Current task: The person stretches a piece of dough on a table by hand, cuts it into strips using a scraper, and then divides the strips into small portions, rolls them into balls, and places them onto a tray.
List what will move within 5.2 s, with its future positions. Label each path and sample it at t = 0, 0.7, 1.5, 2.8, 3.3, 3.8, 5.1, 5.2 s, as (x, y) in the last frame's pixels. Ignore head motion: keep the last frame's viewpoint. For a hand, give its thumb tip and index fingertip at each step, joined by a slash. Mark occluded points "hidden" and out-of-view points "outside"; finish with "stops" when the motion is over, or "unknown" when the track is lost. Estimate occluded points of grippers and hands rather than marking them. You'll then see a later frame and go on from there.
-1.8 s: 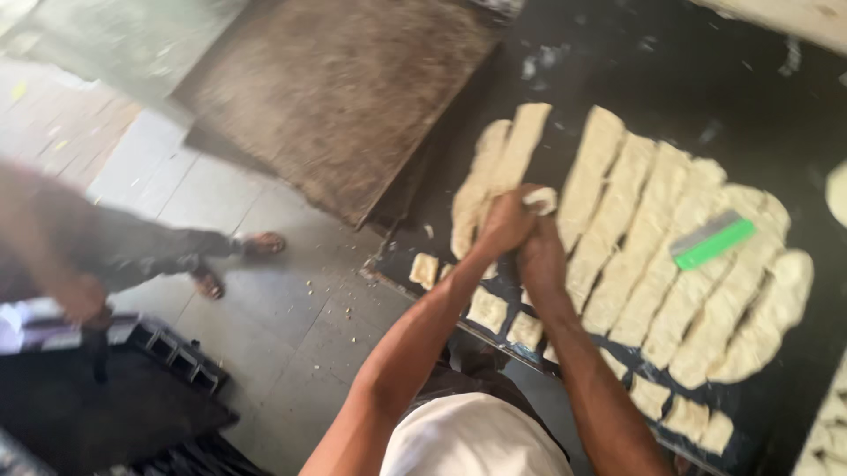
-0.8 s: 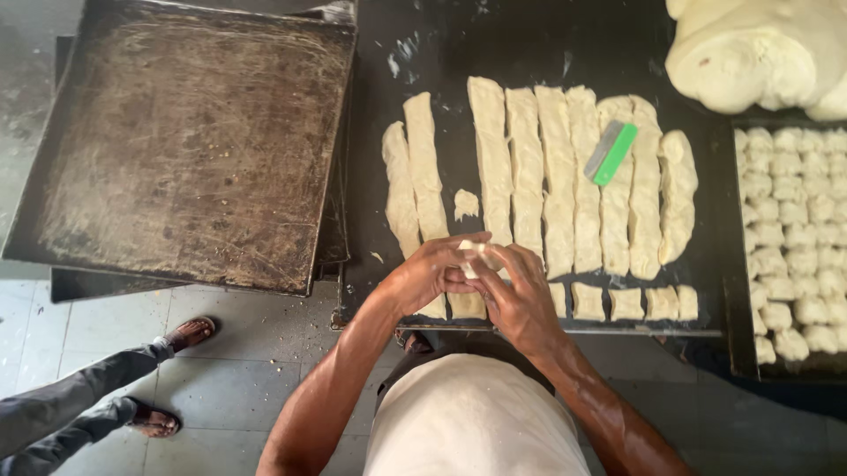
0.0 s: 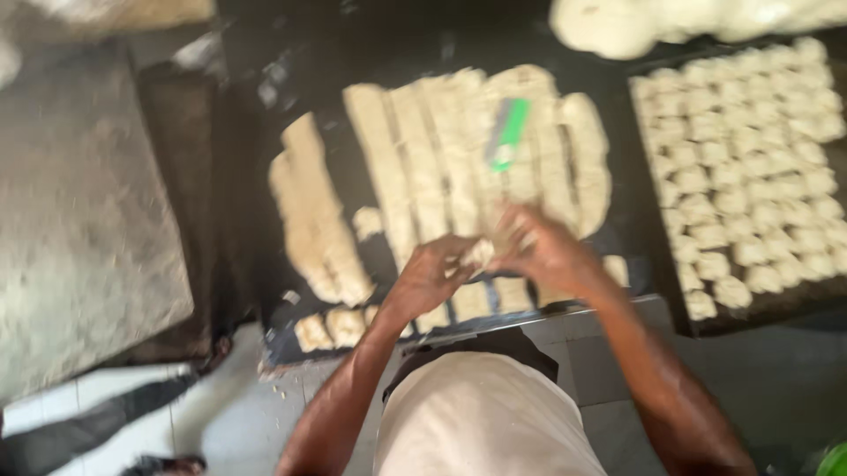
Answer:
dough portion: (476, 255) outside (806, 242) stops
dough portion: (592, 251) (592, 251) (571, 273) (515, 278) (497, 268) (573, 272) (793, 158) (793, 158)
narrow dough portion: (615, 271) (615, 271) (615, 271) (615, 271) (615, 271) (615, 271) (569, 226) (563, 230)
dough portion: (553, 292) (553, 292) hidden hidden hidden hidden (510, 259) (502, 258)
left hand: (475, 262)/(476, 239) (625, 205)/(639, 180) (566, 317)/(574, 286) (505, 307)/(508, 240) (482, 294)/(496, 265) (579, 267)/(589, 267) (522, 260)/(517, 241) (512, 262)/(512, 245)
right hand: (495, 263)/(496, 231) outside (622, 292)/(624, 279) (518, 287)/(533, 256) (510, 283)/(515, 253) (588, 296)/(591, 276) (560, 238)/(569, 213) (560, 243)/(561, 227)

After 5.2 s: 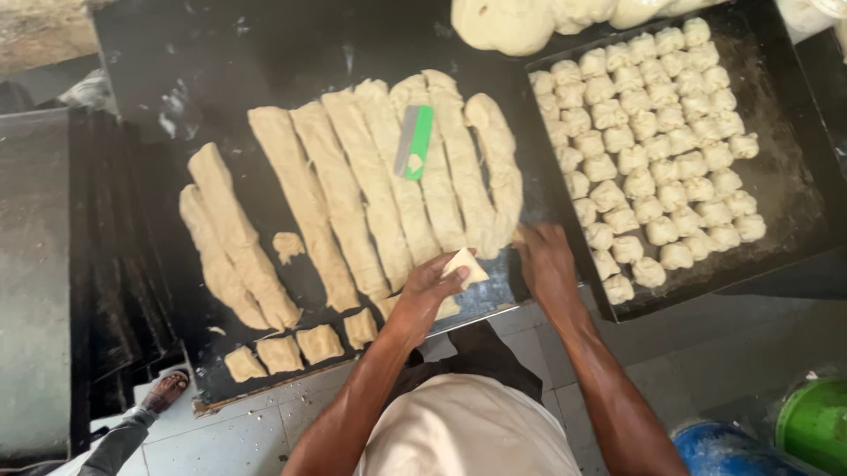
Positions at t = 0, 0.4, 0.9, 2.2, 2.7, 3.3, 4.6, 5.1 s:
dough portion: (464, 267) (443, 286) (420, 302) (739, 218) (772, 180) stops
dough portion: (447, 308) (447, 308) (447, 308) (447, 308) (444, 288) (418, 307) (407, 311) (480, 271)
left hand: (465, 275)/(468, 256) (426, 318)/(432, 269) (405, 326)/(423, 301) (549, 223)/(573, 207) (445, 314)/(450, 293) (391, 305)/(402, 293) (404, 330)/(407, 295) (483, 276)/(489, 262)
right hand: (520, 250)/(520, 233) (448, 294)/(456, 271) (419, 323)/(424, 294) (804, 223)/(764, 214) outside/(825, 196) (506, 250)/(498, 238) (424, 314)/(417, 305) (488, 285)/(489, 268)

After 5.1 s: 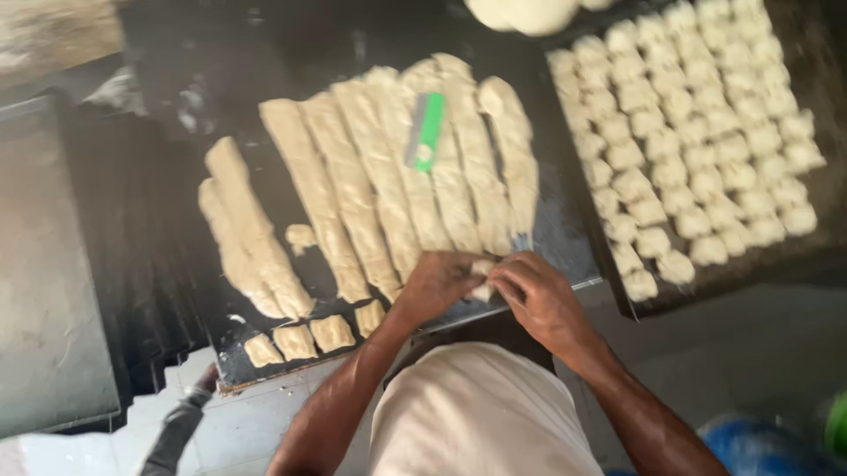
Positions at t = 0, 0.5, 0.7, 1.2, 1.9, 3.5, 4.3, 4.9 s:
dough portion: (483, 278) (718, 232) outside hidden hidden hidden hidden hidden
dough portion: (469, 283) (469, 283) (469, 283) (402, 292) (304, 340) (669, 231) hidden hidden
dough portion: (369, 317) (369, 317) (369, 317) (369, 317) (369, 317) (369, 317) (369, 317) (332, 315)
left hand: (485, 284)/(493, 268) (568, 250)/(598, 230) (467, 227)/(484, 219) (405, 326)/(407, 303) (355, 323)/(366, 303) (586, 233)/(603, 211) (345, 350)/(339, 326) (288, 342)/(295, 316)
right hand: (491, 294)/(491, 276) (733, 257)/(730, 252) outside (675, 127)/(674, 117) (368, 353)/(339, 327) (663, 248)/(655, 231) (682, 159)/(673, 156) (241, 269)/(236, 245)

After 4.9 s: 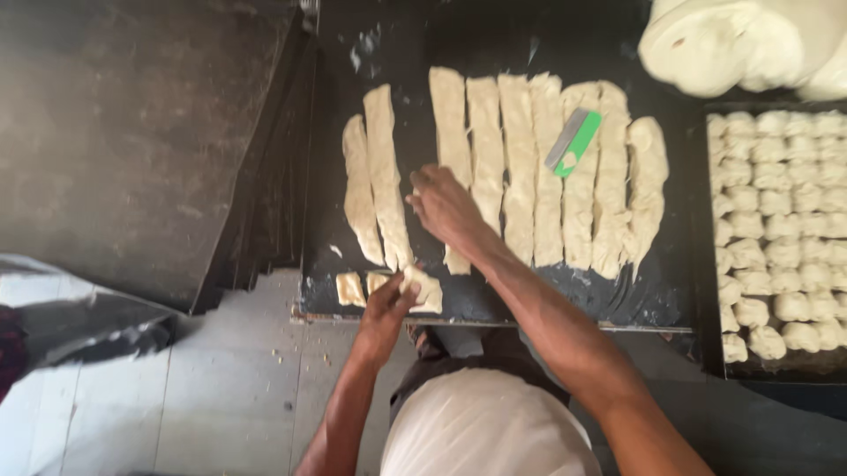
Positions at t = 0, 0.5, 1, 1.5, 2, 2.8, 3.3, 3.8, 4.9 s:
green and grey dough scraper: (573, 141) (573, 141) (573, 141) (574, 162) (589, 206) (831, 321) hidden hidden hidden
dough portion: (421, 287) (421, 292) (432, 274) (455, 283) (467, 274) (447, 275) (386, 281) (421, 276) (541, 304)
left hand: (414, 286)/(415, 268) (429, 296)/(435, 283) (450, 276)/(455, 266) (475, 283)/(480, 270) (483, 273)/(489, 262) (453, 275)/(457, 263) (372, 286)/(368, 277) (417, 294)/(410, 263) (545, 285)/(547, 279)
right hand: (411, 202)/(416, 180) (447, 247)/(445, 236) (510, 279)/(506, 272) (568, 165)/(611, 137) (598, 223)/(595, 202) (570, 300)/(561, 296) (430, 219)/(425, 214) (414, 276)/(407, 256) (563, 288)/(567, 281)

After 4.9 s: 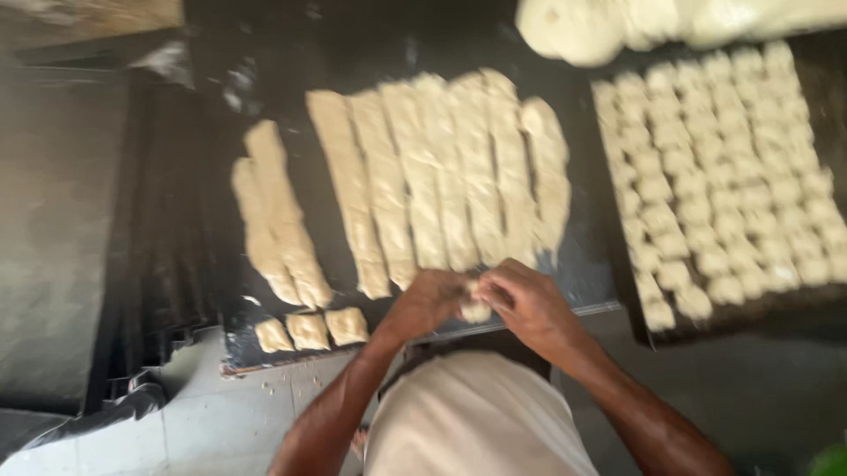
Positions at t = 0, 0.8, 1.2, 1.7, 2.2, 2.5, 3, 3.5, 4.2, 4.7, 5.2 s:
dough portion: (475, 300) outside (801, 44) (801, 44) (801, 44) (801, 44) (801, 44) (801, 44) (801, 44) hidden hidden
dough portion: (347, 325) (363, 320) (370, 318) (344, 309) (443, 316) (427, 310) (451, 311) (520, 268) outside hidden hidden
dough portion: (307, 331) (307, 331) (307, 331) (307, 331) (307, 331) (307, 331) (307, 331) (307, 331) (307, 331) (330, 313) (323, 325)
left hand: (471, 283)/(478, 271) (458, 227)/(465, 218) (353, 296)/(346, 276) (335, 314)/(339, 305) (443, 324)/(451, 283) (437, 308)/(449, 289) (447, 320)/(454, 292) (511, 279)/(517, 266) (467, 216)/(480, 208) (339, 322)/(337, 299) (317, 343)/(330, 318)
right hand: (481, 289)/(485, 279) outside (783, 63)/(829, 34) (564, 241)/(561, 218) (457, 313)/(466, 291) (446, 341)/(436, 318) (466, 314)/(460, 302) (522, 296)/(523, 273) outside (797, 77)/(801, 59) (530, 196)/(517, 188)

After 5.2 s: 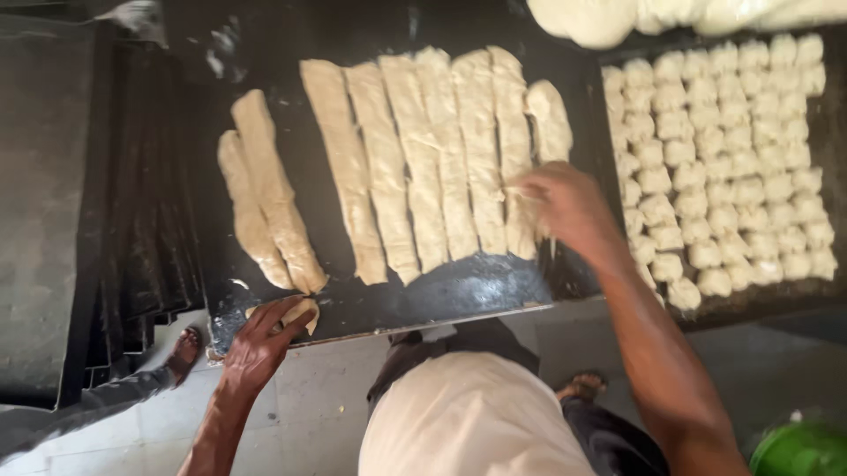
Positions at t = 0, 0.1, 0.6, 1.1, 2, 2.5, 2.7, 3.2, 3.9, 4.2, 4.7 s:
dough portion: (299, 315) (295, 299) (299, 282) (382, 323) (447, 274) (545, 271) (627, 221) hidden hidden hidden hidden
dough portion: (256, 323) (256, 323) (256, 323) (256, 323) (256, 323) (256, 323) (256, 323) (243, 313) (242, 324) (403, 316) (442, 337)
left hand: (291, 333)/(307, 308) (277, 308)/(294, 290) (295, 297)/(291, 273) (380, 340)/(379, 285) (455, 288)/(449, 265) (541, 280)/(556, 266) (532, 242)/(553, 229) (235, 284)/(216, 275) (253, 328)/(245, 313) (392, 318)/(403, 297) (436, 338)/(450, 306)
right hand: (532, 197)/(519, 187) (557, 193)/(548, 178) (508, 199)/(503, 184) (383, 325)/(385, 298) (509, 360)/(490, 341) (560, 293)/(562, 267) (661, 227)/(645, 208) (777, 137)/(828, 126) (518, 252)/(522, 238) (531, 262)/(532, 252) (462, 346)/(478, 300)

